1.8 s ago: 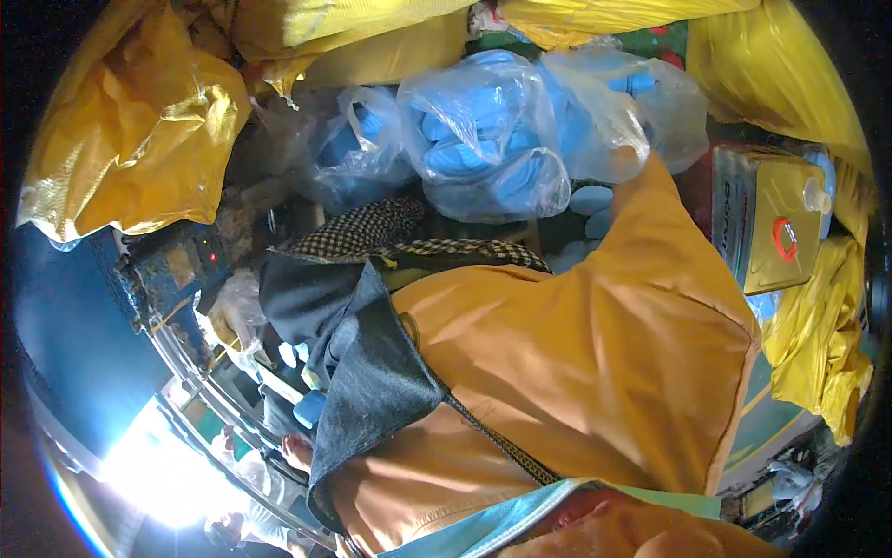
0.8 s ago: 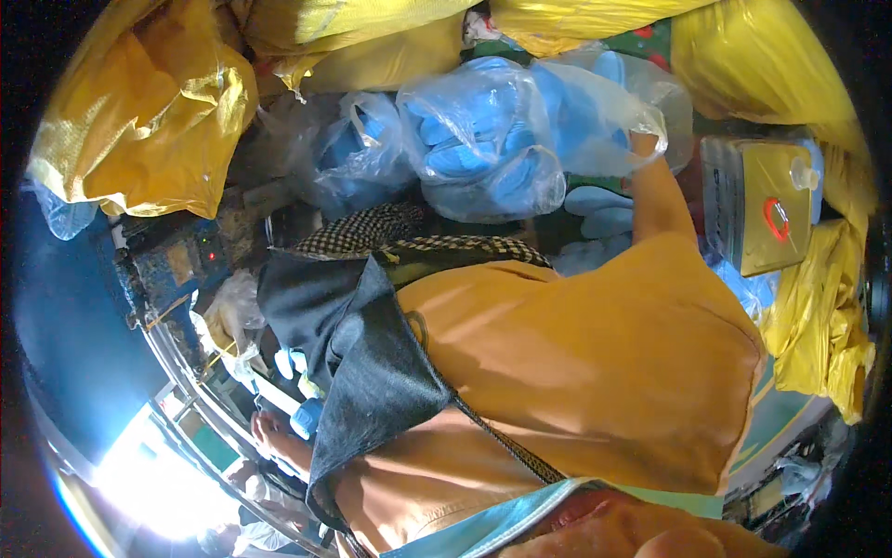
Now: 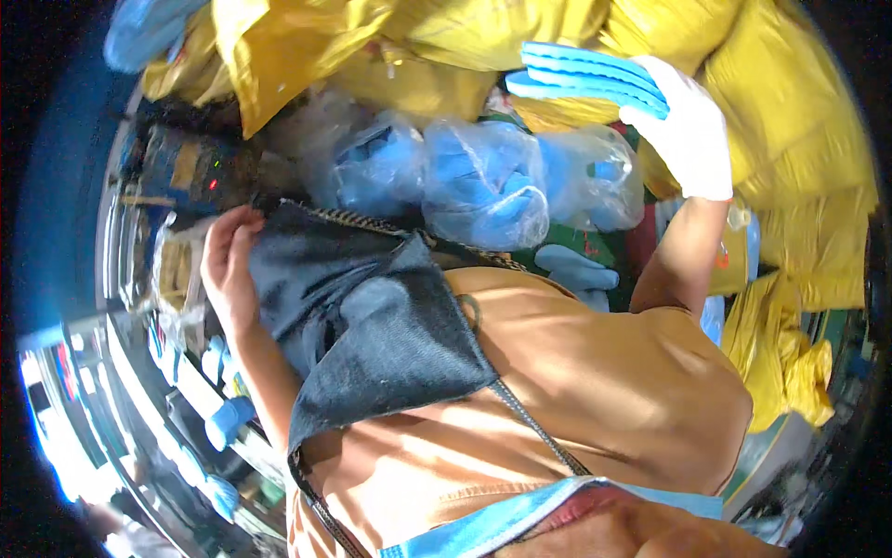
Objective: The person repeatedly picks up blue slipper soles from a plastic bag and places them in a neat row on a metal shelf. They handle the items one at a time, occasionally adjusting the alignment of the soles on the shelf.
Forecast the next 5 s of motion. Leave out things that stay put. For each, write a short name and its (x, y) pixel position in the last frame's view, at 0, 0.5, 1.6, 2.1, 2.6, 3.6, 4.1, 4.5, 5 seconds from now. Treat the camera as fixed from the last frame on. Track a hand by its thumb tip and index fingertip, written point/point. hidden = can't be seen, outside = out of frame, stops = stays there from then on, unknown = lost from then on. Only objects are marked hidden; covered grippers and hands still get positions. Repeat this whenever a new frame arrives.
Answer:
clear plastic bag: (592, 177) (592, 177) (572, 180) (592, 179) (594, 186) (571, 173) hidden hidden hidden
stack of blue soles: (585, 77) (373, 124) (204, 238) (213, 230) (207, 230) (225, 221) (199, 360) (227, 442) (246, 452)
stack of blue soles: hidden hidden hidden (572, 181) (615, 166) (173, 207) (169, 398) (225, 420) (210, 424)
left hand: (240, 228)/(241, 212) (381, 142)/(396, 134) (151, 266)/(168, 244) (163, 253)/(178, 224) (172, 249)/(183, 218) (181, 239)/(206, 186) (191, 371)/(190, 340) (240, 458)/(238, 440) (243, 458)/(249, 483)
right hand: (637, 111)/(641, 63) (502, 138)/(499, 82) (526, 167)/(534, 171) (573, 169)/(581, 169) (602, 168)/(609, 168) (206, 201)/(209, 143) (170, 358)/(171, 328) (230, 412)/(221, 397) (209, 392)/(196, 380)

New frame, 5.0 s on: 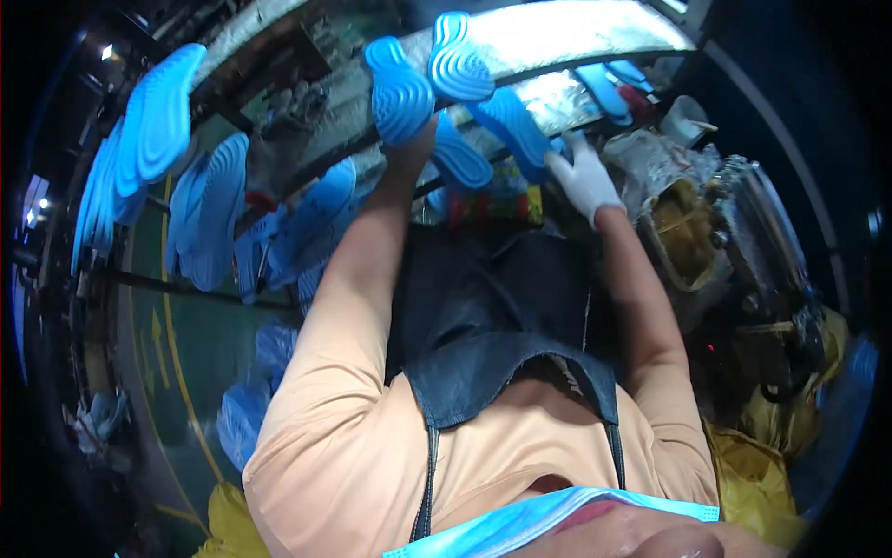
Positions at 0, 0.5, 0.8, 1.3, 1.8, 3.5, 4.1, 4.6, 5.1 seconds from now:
blue slipper sole: hidden hidden (513, 223) (709, 293) (745, 248) hidden hidden hidden hidden
blue slipper sole: hidden hidden hidden hidden hidden (644, 242) (743, 256) (798, 193) outside
left hand: (448, 117)/(413, 96) (438, 128)/(430, 116) (516, 190)/(560, 187) (728, 274)/(739, 291) (614, 196)/(613, 178) (626, 258)/(676, 218) (656, 218)/(655, 215) (480, 140)/(442, 119) (472, 138)/(451, 115)
right hand: (549, 157)/(569, 137) (653, 251)/(654, 209) (773, 312)/(779, 267) (839, 248)/(838, 219) (786, 215)/(776, 209) (807, 72)/(793, 51) (793, 213)/(782, 199) (810, 174)/(805, 170) outside

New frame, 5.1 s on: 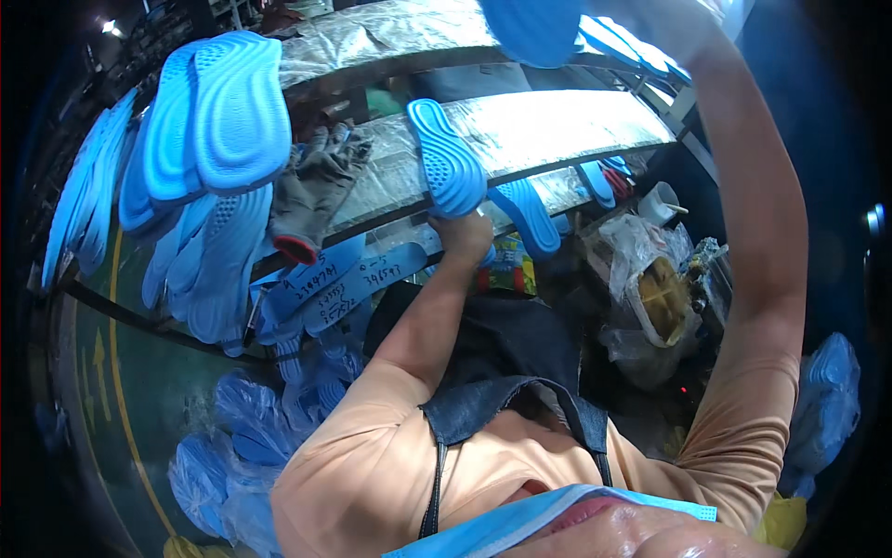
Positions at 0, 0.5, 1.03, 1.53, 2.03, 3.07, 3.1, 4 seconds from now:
blue slipper sole: (532, 25) (445, 15) hidden hidden hidden hidden hidden hidden
blue slipper sole: hidden hidden (629, 308) (694, 312) (732, 255) (628, 103) (629, 105) hidden
left hand: (474, 211)/(456, 186) (465, 214)/(454, 195) (619, 308)/(645, 279) (661, 294)/(659, 305) (540, 209)/(498, 179) (529, 229)/(508, 190) (526, 228)/(506, 189) (699, 315)/(699, 320)
right hand: outside outside (771, 201)/(762, 181) (748, 265)/(741, 262) (740, 247)/(740, 244) (633, 123)/(644, 107) (635, 123)/(644, 108) (762, 254)/(761, 234)

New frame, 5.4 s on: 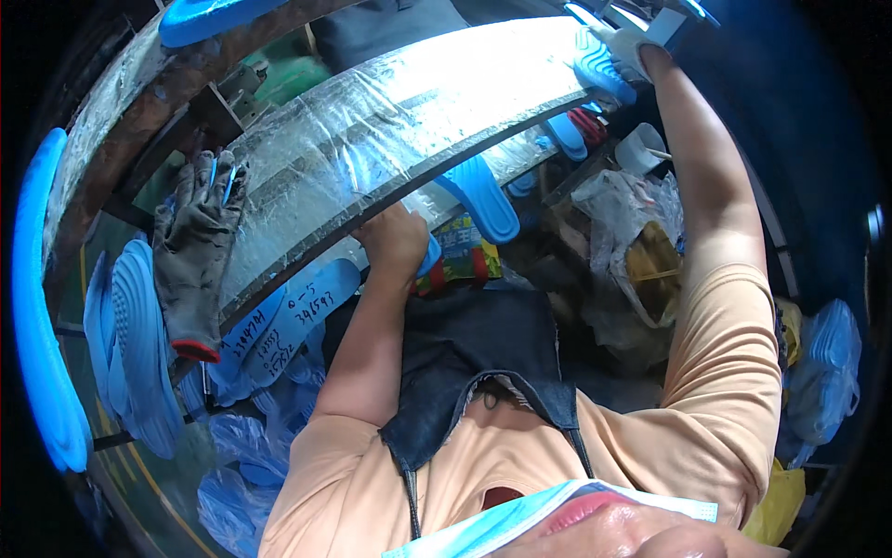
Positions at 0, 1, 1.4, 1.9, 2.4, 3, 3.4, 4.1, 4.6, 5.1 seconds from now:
blue slipper sole: (599, 66) hidden hidden (654, 96) stops
blue slipper sole: hidden (653, 338) (688, 291) (734, 235) (592, 63) (582, 53) (581, 68) stops
blue slipper sole: hidden hidden hidden hidden hidden hidden (471, 224) (701, 300) (739, 230) (579, 76)
left hand: (415, 215)/(379, 184) (658, 335)/(685, 314) (657, 278)/(650, 289) (503, 178)/(449, 153) (496, 192)/(448, 159) (505, 194)/(465, 157) (472, 215)/(496, 168) (658, 279)/(651, 276) (417, 205)/(360, 185) (412, 216)/(371, 185)
right hand: (582, 33)/(601, 43) (781, 180)/(780, 146) (768, 238)/(762, 221) (745, 230)/(742, 223) (608, 30)/(608, 49) (561, 59)/(579, 32) (695, 110)/(694, 78) (762, 238)/(755, 223) (747, 222)/(739, 212) (586, 28)/(579, 35)

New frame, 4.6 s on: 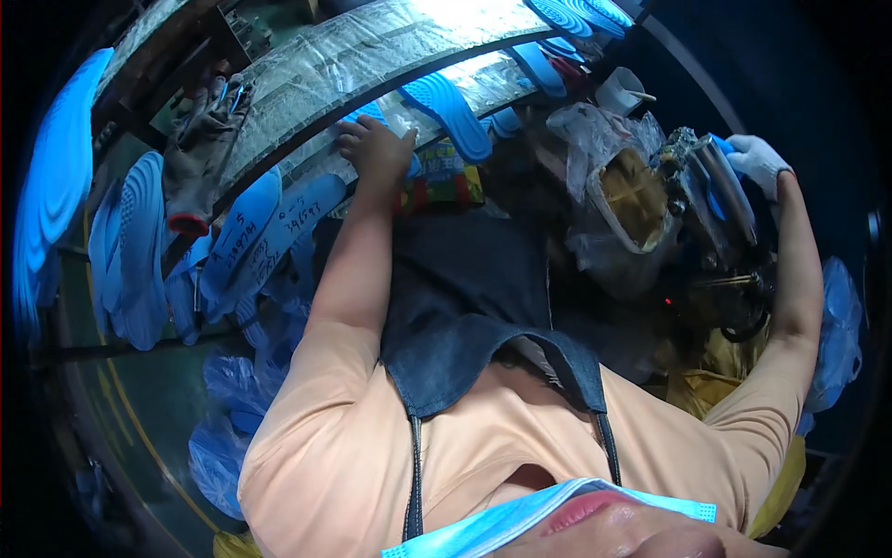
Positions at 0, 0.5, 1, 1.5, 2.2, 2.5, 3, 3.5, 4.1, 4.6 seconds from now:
blue slipper sole: (719, 160) (542, 10) (512, 17) (524, 16) stops
blue slipper sole: hidden hidden hidden (534, 164) (689, 202) (700, 183) (525, 11) (471, 30) stops
blue slipper sole: hidden hidden hidden hidden hidden hidden hidden hidden (531, 156) (677, 239)
left hand: (406, 134)/(355, 117) (401, 144)/(365, 118) (412, 143)/(381, 120) (509, 146)/(560, 130) (546, 154)/(522, 127) (483, 122)/(436, 94) (478, 129)/(437, 98) (480, 132)/(445, 97) (512, 156)/(544, 123) (660, 222)/(674, 232)
right hand: (730, 158)/(722, 150) outside outside (736, 83)/(729, 68) (727, 178)/(716, 163) (719, 165)/(715, 163) outside outside (713, 80)/(701, 63) (753, 166)/(747, 151)

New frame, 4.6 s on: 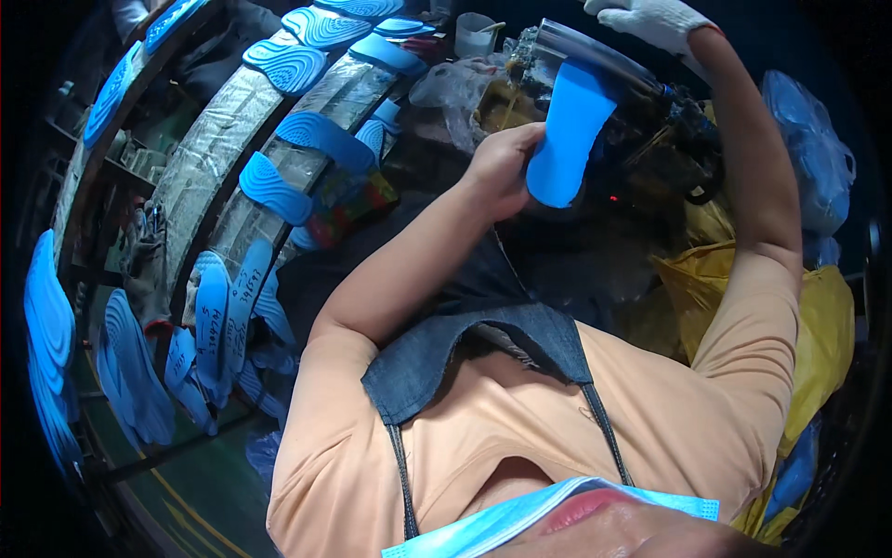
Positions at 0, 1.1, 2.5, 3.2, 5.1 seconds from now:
blue slipper sole: (571, 134) (261, 77) (248, 105) stops
blue slipper sole: (275, 186) (264, 185) (554, 167) (577, 82) (208, 161)
blue slipper sole: (325, 138) (325, 138) (325, 138) (306, 133) (532, 170)
left hand: (539, 127)/(566, 129) (297, 189)/(272, 184) (512, 161)/(555, 124) (380, 139)/(341, 128) (507, 156)/(549, 132)
right hand: (606, 20)/(596, 12) (257, 39)/(279, 38) outside (600, 44)/(591, 50) outside

